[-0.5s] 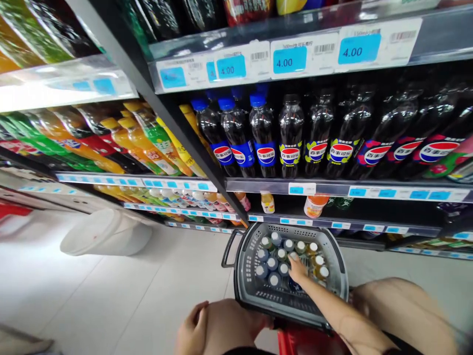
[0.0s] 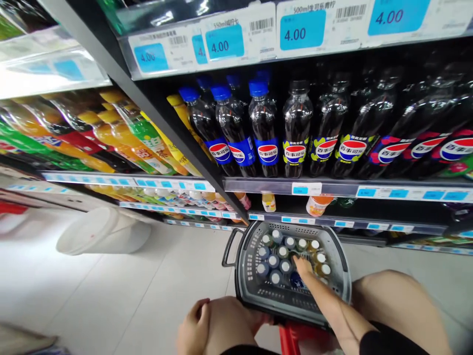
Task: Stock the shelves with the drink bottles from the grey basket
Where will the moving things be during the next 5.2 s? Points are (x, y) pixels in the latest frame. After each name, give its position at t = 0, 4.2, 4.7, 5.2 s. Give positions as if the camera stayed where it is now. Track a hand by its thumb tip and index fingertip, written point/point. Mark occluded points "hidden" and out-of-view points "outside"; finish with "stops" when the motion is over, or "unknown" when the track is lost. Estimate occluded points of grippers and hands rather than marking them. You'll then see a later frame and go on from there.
left hand: (205, 303)/(210, 302) (216, 298)/(218, 299) stops

